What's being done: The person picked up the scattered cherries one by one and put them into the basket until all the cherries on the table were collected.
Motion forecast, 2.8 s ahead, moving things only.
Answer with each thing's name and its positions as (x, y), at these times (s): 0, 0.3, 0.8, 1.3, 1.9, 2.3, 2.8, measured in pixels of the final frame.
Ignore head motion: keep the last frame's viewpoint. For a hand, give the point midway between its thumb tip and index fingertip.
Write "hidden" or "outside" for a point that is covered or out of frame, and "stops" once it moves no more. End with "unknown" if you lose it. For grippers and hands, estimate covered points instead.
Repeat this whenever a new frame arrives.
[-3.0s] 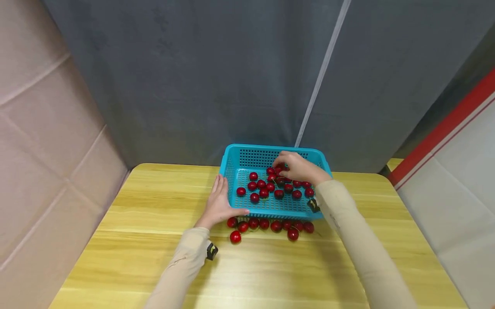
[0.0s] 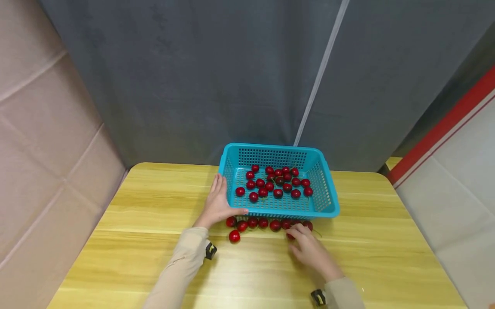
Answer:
red cherry: (291, 234) (292, 236) (293, 248) (298, 257) (306, 205) (292, 172) (276, 158)
right hand: (288, 240) (289, 240) (292, 252) (297, 262) (306, 211) (291, 176) (275, 160)

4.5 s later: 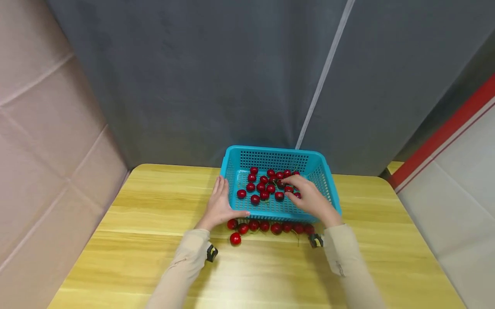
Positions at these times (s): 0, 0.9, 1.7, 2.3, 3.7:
red cherry: (276, 228) (276, 228) (282, 246) (294, 241) (287, 161)
right hand: (283, 190) (273, 238) (281, 250) (294, 244) (286, 163)

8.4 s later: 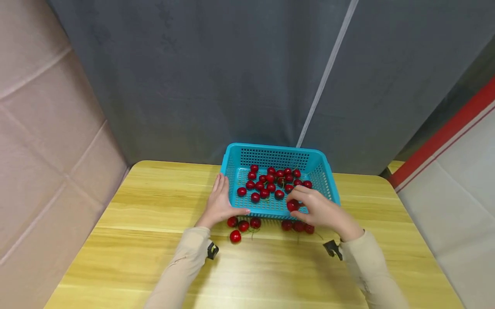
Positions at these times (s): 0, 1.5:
red cherry: (293, 205) (269, 160)
right hand: (288, 212) (267, 162)

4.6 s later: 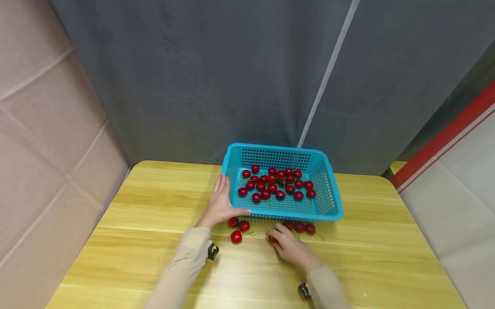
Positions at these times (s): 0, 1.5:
red cherry: (272, 238) (284, 174)
right hand: (269, 241) (283, 178)

